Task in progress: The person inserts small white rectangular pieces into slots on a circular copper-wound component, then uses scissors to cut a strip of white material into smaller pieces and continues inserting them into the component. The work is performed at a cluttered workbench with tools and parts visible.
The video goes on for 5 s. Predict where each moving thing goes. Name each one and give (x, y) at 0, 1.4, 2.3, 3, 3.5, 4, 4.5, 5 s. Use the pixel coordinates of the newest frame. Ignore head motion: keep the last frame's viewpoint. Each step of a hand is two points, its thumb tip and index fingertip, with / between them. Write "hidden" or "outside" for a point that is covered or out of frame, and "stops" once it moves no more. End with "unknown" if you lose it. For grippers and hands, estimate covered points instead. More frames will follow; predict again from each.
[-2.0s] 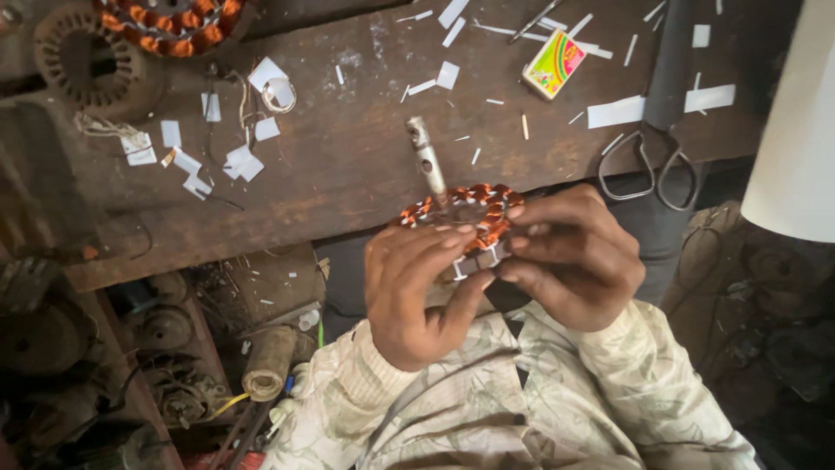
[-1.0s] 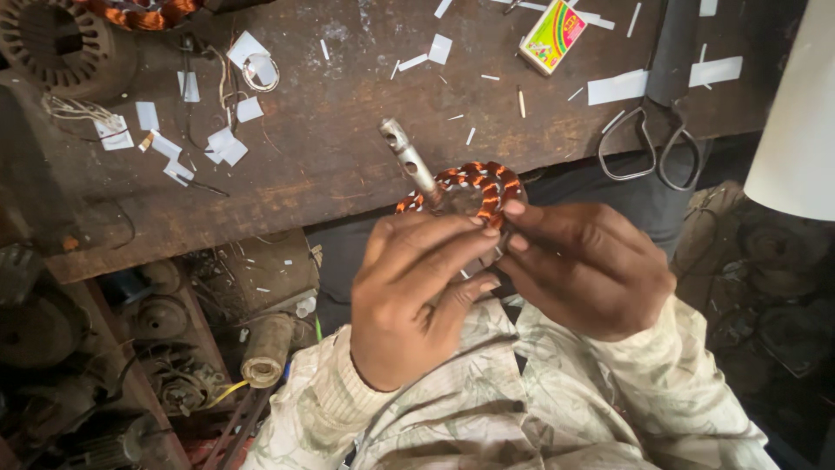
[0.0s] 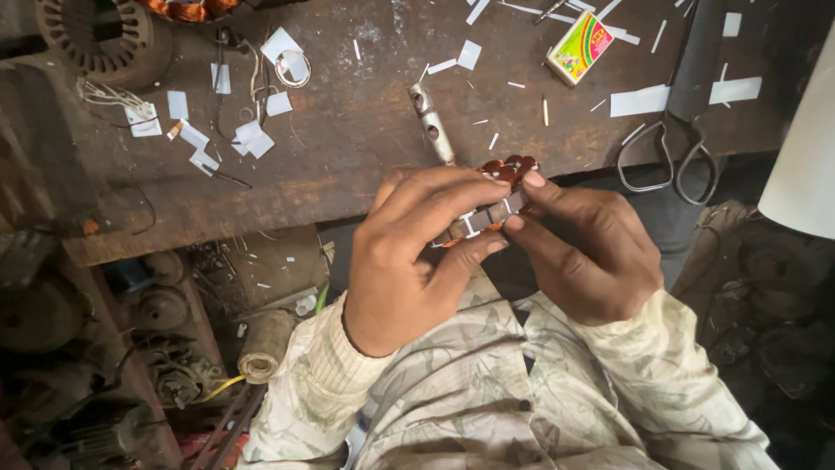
copper-wound stator with metal shaft: (480, 209) (440, 203) (458, 143) (492, 152) (502, 159) (510, 164) (514, 162) (519, 170)
left hand: (496, 239)/(496, 185) (446, 223)/(439, 181) (381, 150)/(377, 80) (436, 194)/(400, 103) (484, 183)/(491, 131) (487, 191)/(503, 145) (493, 192)/(502, 146) (490, 203)/(501, 162)
right hand: (510, 216)/(517, 212) (468, 230)/(486, 181) (496, 185)/(514, 105) (533, 166)/(548, 95) (528, 182)/(556, 132) (533, 193)/(515, 186) (533, 178)/(563, 181) (528, 182)/(553, 180)

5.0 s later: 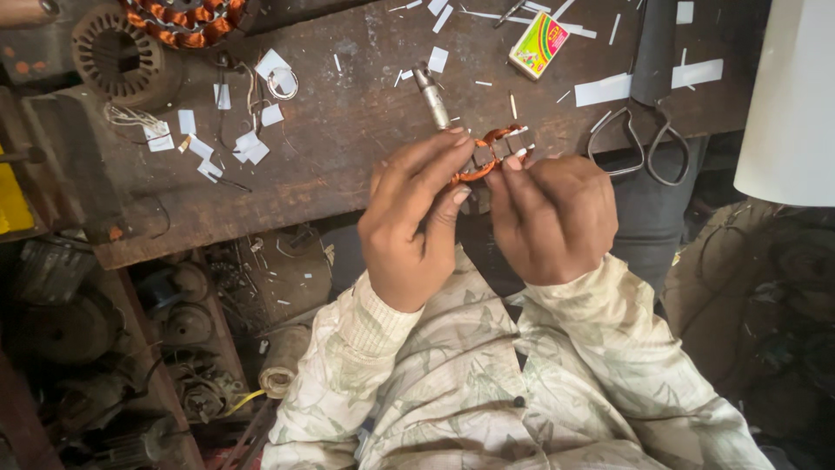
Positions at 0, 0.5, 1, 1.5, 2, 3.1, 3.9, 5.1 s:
copper-wound stator with metal shaft: (483, 155) (470, 167) (471, 162) (469, 170) (471, 136) (460, 137) stops
large black metal scissors: (648, 91) (648, 91) (648, 91) (648, 91) (648, 91) (674, 97) (645, 260) (587, 219)
long white paper strip: (625, 86) (625, 86) (625, 86) (625, 86) (625, 86) (625, 86) (596, 67) (664, 102)
left hand: (459, 186)/(462, 147) (458, 184)/(447, 147) (450, 186)/(453, 171) (439, 192)/(443, 173) (446, 147)/(450, 134) (580, 226)/(615, 178) (570, 176)/(587, 135) (592, 131)/(583, 112)
right hand: (496, 169)/(513, 162) (477, 189)/(498, 176) (476, 185)/(496, 178) (466, 195)/(485, 186) (480, 151)/(498, 144) (648, 161)/(709, 103) (624, 333)/(623, 267) (554, 273)/(559, 208)

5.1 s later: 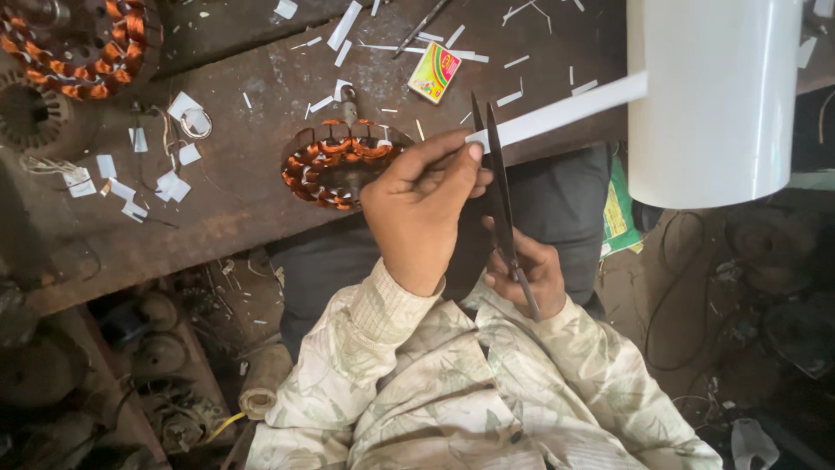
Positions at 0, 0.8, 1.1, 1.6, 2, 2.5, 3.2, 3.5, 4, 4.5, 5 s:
large black metal scissors: (505, 228) (506, 238) (509, 236) (506, 245) (509, 244) (560, 170) (548, 113) stops
long white paper strip: (558, 114) (507, 122) stops
small white paper piece: hidden (474, 157) (473, 162) (470, 169) (475, 172) (450, 233) (436, 276) (440, 291) (433, 291) (448, 307) (447, 309)
left hand: (472, 154)/(465, 136) (469, 175)/(465, 153) (468, 178)/(465, 156) (466, 183)/(456, 154) (469, 186)/(462, 162) (444, 244)/(437, 232) (432, 278)/(433, 264) (431, 299)/(434, 280) (421, 287)/(420, 280) (435, 301)/(436, 288) (441, 314)/(434, 297)
right hand: (486, 281)/(486, 218) (489, 289)/(489, 231) (490, 290)/(491, 233) (494, 303)/(488, 235) (492, 288)/(489, 238) (533, 215)/(582, 184) (446, 291)/(444, 268) (453, 290)/(452, 288) (438, 293)/(444, 284) (446, 312)/(455, 308) (461, 306)/(460, 309)

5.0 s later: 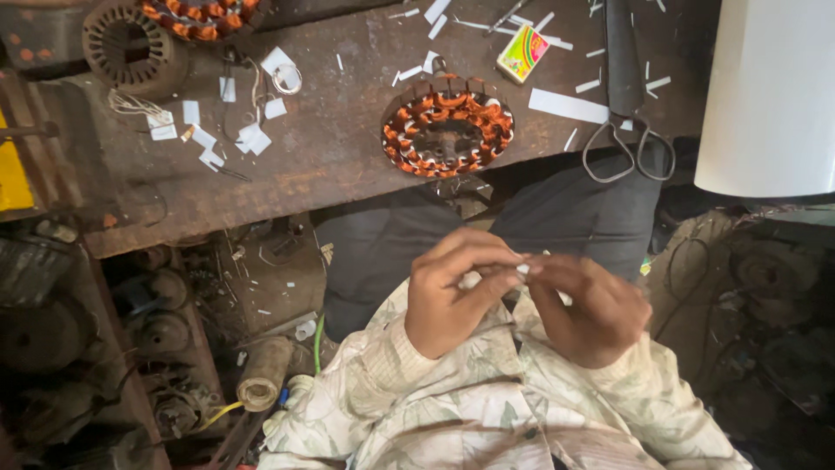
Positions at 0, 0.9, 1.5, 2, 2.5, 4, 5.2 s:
copper-wound stator with metal shaft: (447, 128) (447, 128) (463, 117) (467, 110) (477, 130) (478, 161) (489, 150)
small white paper piece: (523, 268) (509, 259) (575, 201) (531, 201) (535, 178) (491, 181) (505, 155)
left hand: (517, 271)/(513, 253) (498, 254)/(497, 243) (462, 119)/(448, 91) (464, 110)/(450, 83) (460, 145)/(462, 125) (466, 176)/(467, 164) (492, 171)/(489, 163)
right hand: (533, 268)/(539, 267) (506, 278)/(519, 255) (568, 204)/(576, 197) (529, 211)/(532, 196) (540, 183)/(550, 153) (498, 186)/(504, 184) (512, 170)/(519, 154)

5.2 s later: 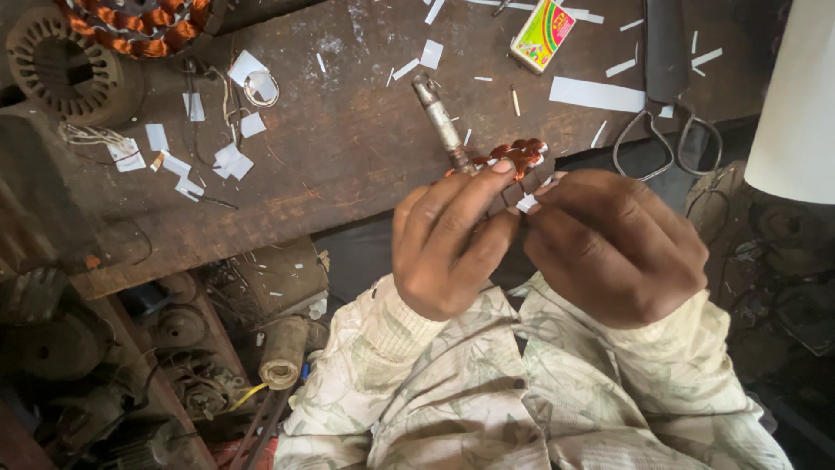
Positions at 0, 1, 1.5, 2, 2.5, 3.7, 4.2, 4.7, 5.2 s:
copper-wound stator with metal shaft: (502, 180) (515, 188) (471, 187) (468, 193) (477, 208) (481, 202) (482, 206) (487, 203) (491, 203)
small white paper piece: (526, 204) (539, 195) (495, 197) (487, 204) (498, 210) (499, 260) (497, 251) (503, 243) (506, 245)
left hand: (508, 210)/(505, 207) (520, 202)/(501, 220) (481, 209)/(432, 197) (479, 212)/(418, 196) (491, 219)/(426, 232) (487, 281)/(493, 243) (489, 271)/(479, 226) (495, 263)/(487, 222) (496, 272)/(492, 229)
right hand: (534, 217)/(544, 209) (577, 215)/(545, 197) (507, 203)/(529, 169) (493, 211)/(514, 190) (498, 222)/(530, 210) (499, 271)/(523, 238) (495, 276)/(529, 230) (506, 253)/(535, 230) (506, 287)/(536, 207)

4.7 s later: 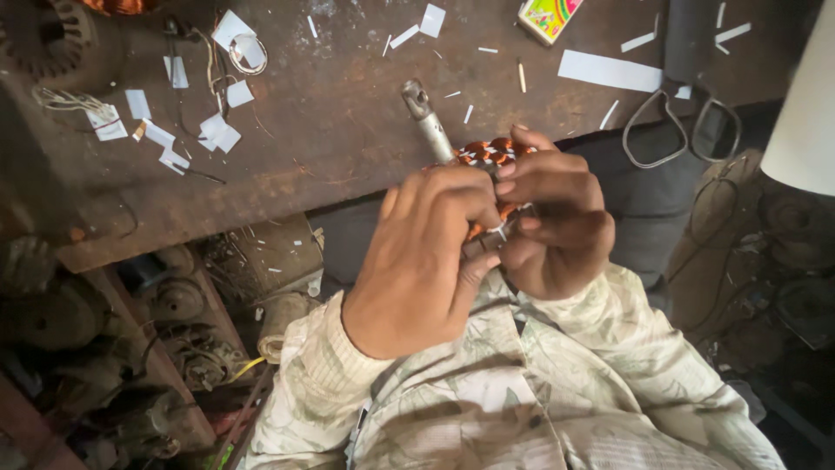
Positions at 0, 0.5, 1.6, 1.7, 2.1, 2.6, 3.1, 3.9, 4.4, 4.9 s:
copper-wound stator with metal shaft: (485, 189) (490, 190) (479, 166) (482, 165) (439, 125) (441, 134) (452, 134) (458, 160) (460, 155) (464, 149)
small white paper piece: (501, 232) (505, 235) (490, 169) (494, 162) (451, 114) (445, 100) (450, 109) (455, 176) (456, 171) (465, 173)
left hand: (493, 254)/(485, 209) (492, 263)/(489, 218) (486, 197)/(472, 147) (485, 200)/(472, 148) (442, 145)/(425, 85) (427, 122)/(432, 61) (434, 141)/(441, 76) (451, 205)/(445, 134) (456, 194)/(450, 130) (462, 204)/(448, 136)
right hand: (504, 243)/(536, 220) (502, 281)/(538, 194) (492, 163)/(506, 158) (497, 164)/(502, 162) (485, 152)/(481, 108) (470, 126)/(496, 92) (483, 134)/(503, 136) (499, 191)/(495, 193) (485, 255)/(481, 206) (487, 216)/(498, 183)

